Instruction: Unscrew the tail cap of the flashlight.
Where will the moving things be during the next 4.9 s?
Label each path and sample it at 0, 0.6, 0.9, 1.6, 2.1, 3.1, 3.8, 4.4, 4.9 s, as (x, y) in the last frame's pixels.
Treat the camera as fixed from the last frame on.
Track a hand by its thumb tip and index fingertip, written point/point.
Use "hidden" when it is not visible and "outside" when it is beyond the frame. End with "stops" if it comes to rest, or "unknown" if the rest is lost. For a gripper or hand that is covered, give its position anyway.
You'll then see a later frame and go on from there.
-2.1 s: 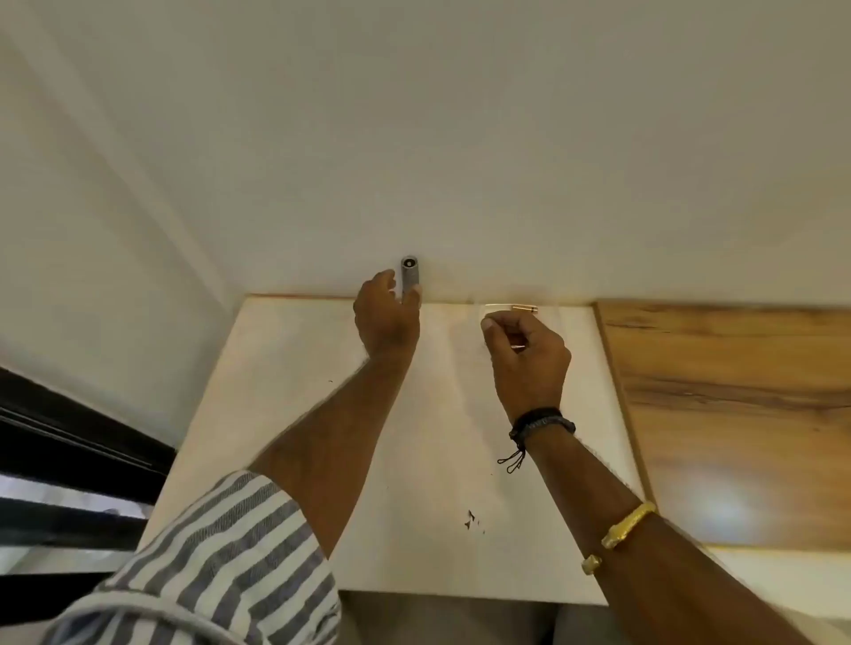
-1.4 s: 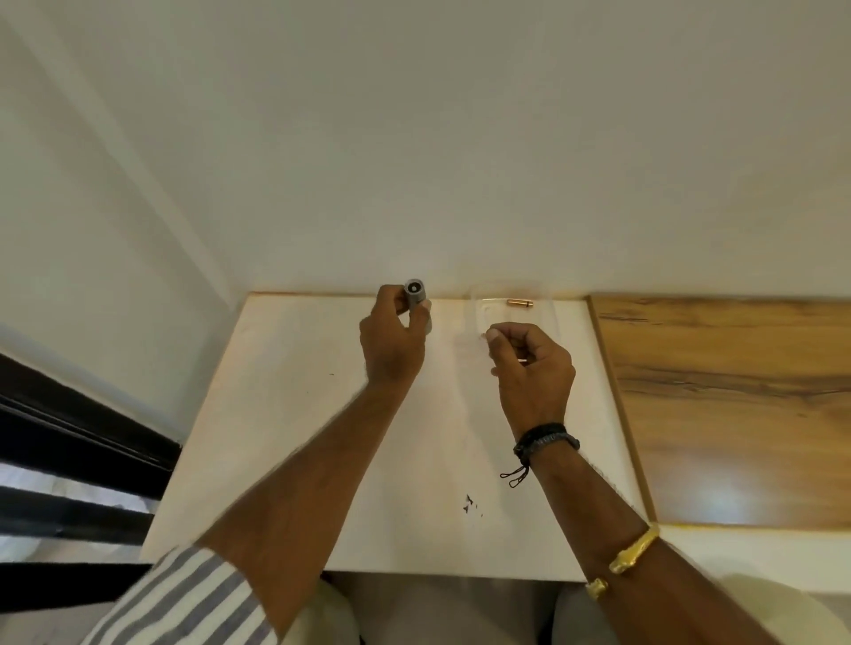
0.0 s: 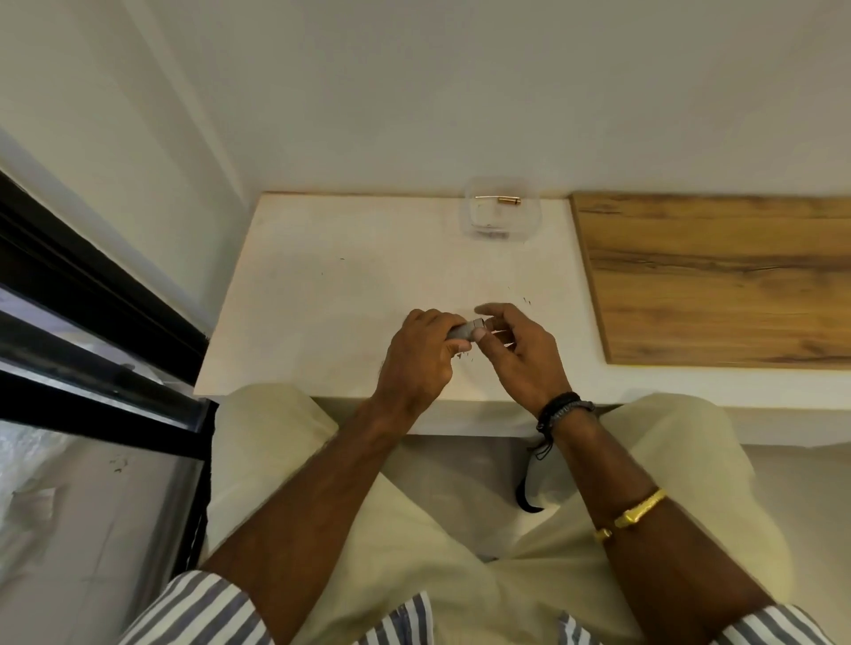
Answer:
grey flashlight tail cap: (477, 327) (482, 333) (483, 333) (487, 337) (487, 340) (486, 336) (490, 339) (518, 313) (529, 312)
right hand: (477, 325)/(478, 311) (486, 326)/(486, 317) (483, 336)/(480, 321) (483, 347)/(481, 321) (485, 347)/(480, 329) (484, 342)/(482, 327) (490, 347)/(482, 327) (512, 321)/(521, 305) (530, 313)/(533, 307)

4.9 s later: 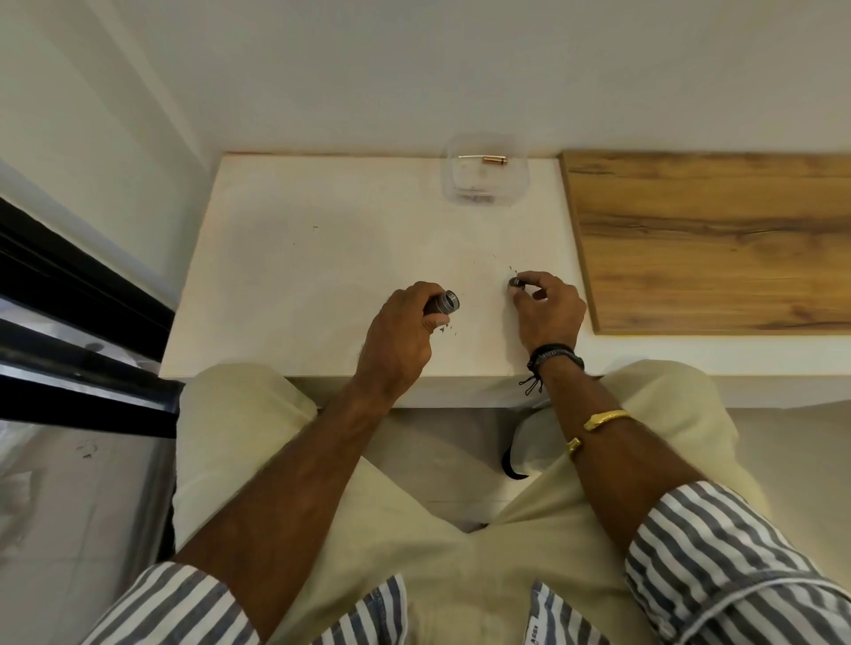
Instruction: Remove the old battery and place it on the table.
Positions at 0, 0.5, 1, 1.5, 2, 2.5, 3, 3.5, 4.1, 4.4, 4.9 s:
grey flashlight body: (441, 303) (445, 314) (458, 307) (406, 259) stops
black battery holder: hidden hidden (471, 316) (486, 291) (485, 284) (466, 291) (446, 313) (453, 325) (446, 309) (456, 308) (438, 291)
orange and silver battery: hidden hidden hidden (485, 286) (487, 280) (468, 288) (456, 319) (458, 328) (462, 339) (448, 344) (434, 338)
left hand: (438, 314)/(439, 296) (428, 316)/(442, 298) (437, 293)/(456, 291) (412, 271)/(408, 252) (413, 270)/(404, 247) (443, 290)/(439, 259) (442, 320)/(442, 296) (450, 328)/(454, 311) (448, 315)/(444, 292) (452, 312)/(445, 289) (433, 294)/(420, 275)
right hand: (515, 283)/(519, 277) (483, 298)/(472, 296) (475, 310)/(463, 308) (495, 296)/(494, 290) (494, 294)/(495, 285) (479, 301)/(477, 289) (459, 315)/(459, 310) (458, 318)/(460, 318) (464, 315)/(463, 313) (467, 328)/(471, 317) (438, 339)/(444, 330)

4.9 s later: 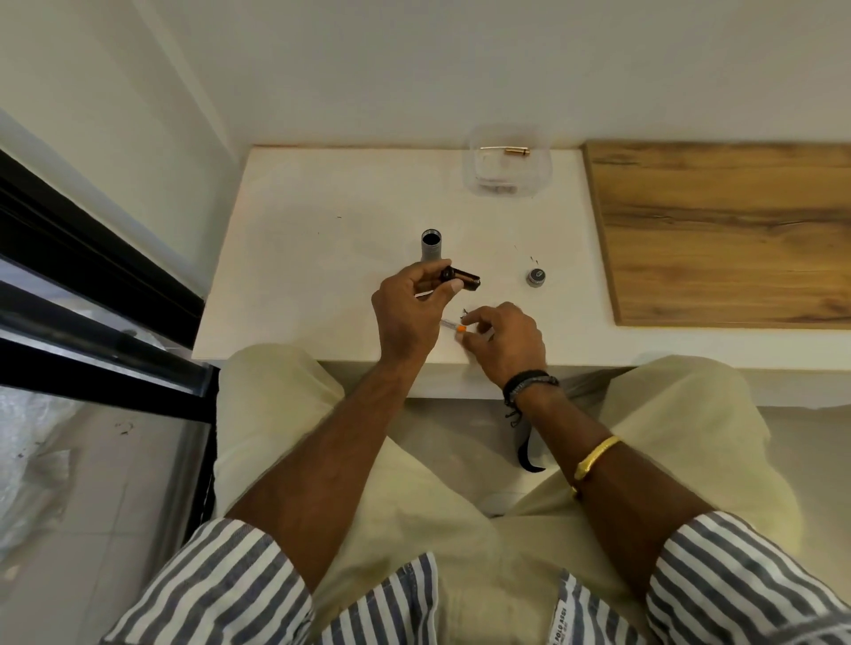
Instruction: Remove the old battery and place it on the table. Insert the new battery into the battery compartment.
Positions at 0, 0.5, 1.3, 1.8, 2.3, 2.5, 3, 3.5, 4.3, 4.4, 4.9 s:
black battery holder: (460, 278) (458, 281) (467, 291) (468, 302) (476, 316) (476, 317) (485, 317) (472, 310) (483, 312) (484, 311) (472, 315)
orange and silver battery: (455, 326) (538, 265) (546, 274) stops
copper-coloured battery: (464, 278) (459, 284) (467, 291) (470, 302) (481, 318) (481, 319) (493, 316) (503, 294) (550, 270) stops
left hand: (455, 281)/(442, 262) (442, 281)/(447, 268) (460, 291)/(468, 269) (459, 299)/(469, 278) (467, 310)/(476, 289) (469, 313)/(478, 291) (480, 313)/(484, 290) (465, 308)/(467, 289) (472, 301)/(485, 282) (472, 301)/(485, 286) (464, 299)/(471, 292)
right hand: (458, 327)/(465, 319) (545, 273)/(546, 273) (553, 281)/(556, 271) (482, 312)/(479, 297) (485, 309)/(481, 308) (485, 312)/(483, 309) (496, 316)/(495, 309) (510, 287)/(514, 280) (556, 273)/(560, 271) (554, 273)/(558, 273) (492, 306)/(487, 291)

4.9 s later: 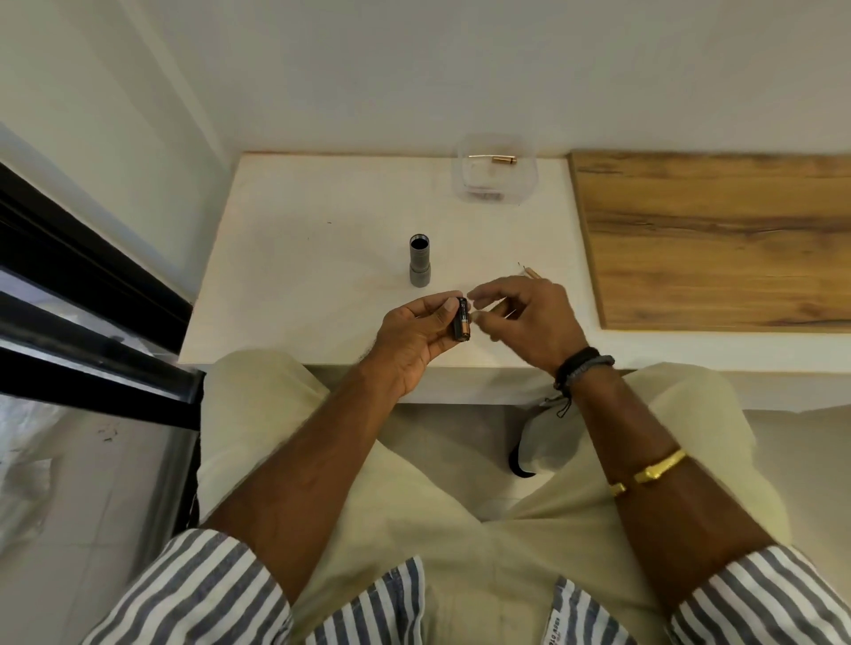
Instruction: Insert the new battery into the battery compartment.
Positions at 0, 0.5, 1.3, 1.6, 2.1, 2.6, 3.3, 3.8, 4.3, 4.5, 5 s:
black battery holder: (460, 319) (452, 328) (451, 328) (446, 316) (449, 302) (453, 270) (463, 292) (462, 290) (459, 289) (461, 294) (460, 304)
black and copper battery: (464, 322) (459, 329) (452, 316) (454, 303) (553, 267) (542, 252) (545, 277) stops
copper-coloured battery: hidden hidden hidden hidden hidden hidden hidden (485, 178) (499, 208) (499, 267) (478, 299)
left hand: (451, 304)/(459, 297) (446, 308)/(451, 304) (444, 311)/(448, 308) (438, 301)/(442, 298) (445, 297)/(452, 285) (444, 267)/(451, 253) (455, 288)/(462, 277) (453, 286)/(463, 274) (452, 287)/(459, 277) (453, 291)/(458, 279) (453, 301)/(458, 286)
right hand: (479, 311)/(474, 295) (464, 330)/(455, 308) (468, 319)/(452, 315) (472, 316)/(463, 310) (560, 273)/(562, 266) (547, 253)/(551, 249) (503, 167)/(497, 168) (483, 178)/(482, 173) (506, 215)/(496, 201) (512, 267)/(503, 248) (495, 315)/(487, 291)

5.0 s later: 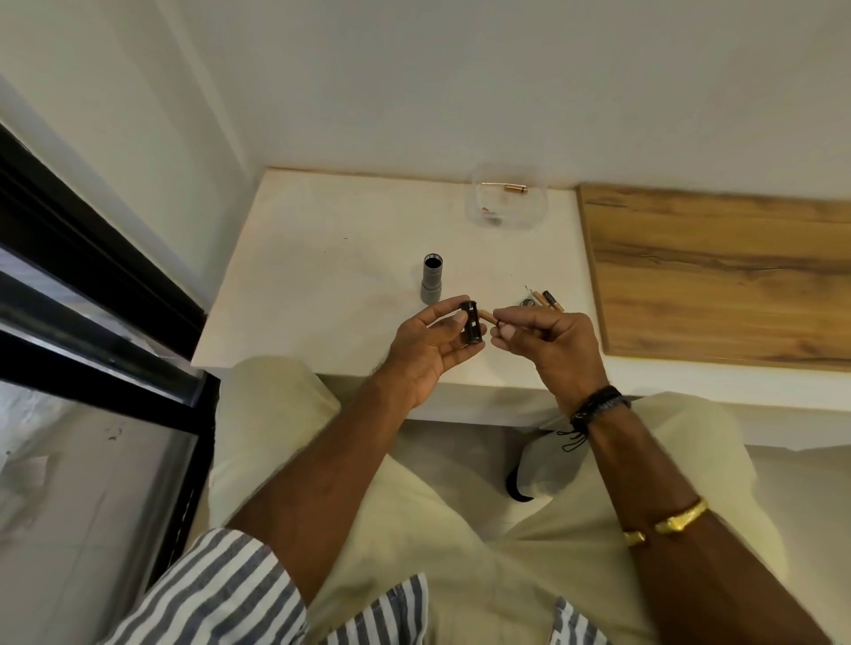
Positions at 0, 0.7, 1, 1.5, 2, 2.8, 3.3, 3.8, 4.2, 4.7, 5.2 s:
black battery holder: (471, 322) (475, 336) (472, 335) (472, 328) (464, 318) (463, 315) (461, 308) (468, 318) (469, 329) stops
copper-coloured battery: (488, 318) (479, 326) (476, 327) (473, 324) (466, 317) hidden hidden hidden hidden hidden hidden
copper-coloured battery: (489, 213) (489, 213) (489, 213) (489, 213) (489, 213) (486, 212) (503, 213) (486, 322) (483, 331) (477, 332) (468, 337)
left hand: (464, 319)/(469, 305) (467, 329)/(471, 317) (466, 329)/(471, 317) (465, 324)/(470, 311) (456, 314)/(460, 304) (458, 307)/(467, 303) (455, 300)/(464, 290) (464, 310)/(470, 304) (465, 321)/(470, 317) stops
right hand: (504, 334)/(498, 311) (495, 334)/(485, 324) (487, 340)/(483, 327) (484, 337)/(480, 328) (523, 261)/(523, 252) (488, 204)/(502, 196) (506, 214)/(501, 203) (497, 324)/(496, 305) (491, 321)/(495, 312) (486, 317)/(489, 311) (478, 327)/(475, 313)

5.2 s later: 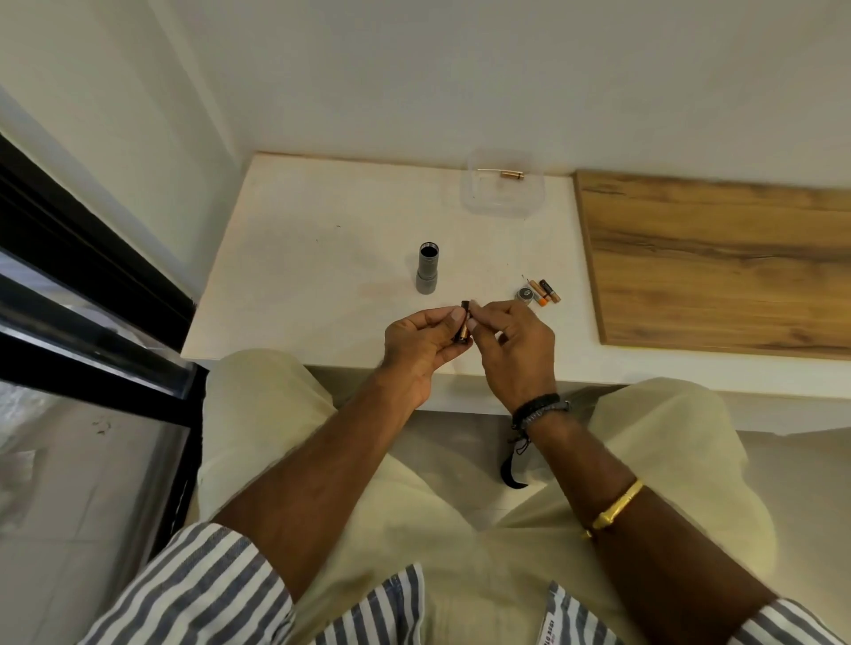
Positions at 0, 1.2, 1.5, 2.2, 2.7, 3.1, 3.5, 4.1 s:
black battery holder: (464, 322) (462, 297) (459, 296) (459, 295) (466, 310) (468, 320) (475, 324) (458, 311)
copper-coloured battery: hidden hidden hidden (458, 296) (467, 312) (471, 322) hidden hidden
copper-coloured battery: (512, 176) (512, 176) (510, 180) (506, 192) (485, 308) (487, 316) (480, 325) (462, 313)
left hand: (459, 316)/(463, 311) (457, 293)/(464, 290) (454, 292)/(462, 290) (455, 296)/(464, 291) (460, 313)/(474, 302) (462, 323)/(471, 316) (467, 325)/(477, 317) (457, 317)/(464, 306)
right hand: (475, 318)/(472, 304) (528, 169)/(517, 161) (514, 180)/(507, 172) (509, 194)/(505, 187) (495, 319)/(492, 303) (502, 309)/(507, 302) (489, 309)/(489, 302) (472, 329)/(465, 318)

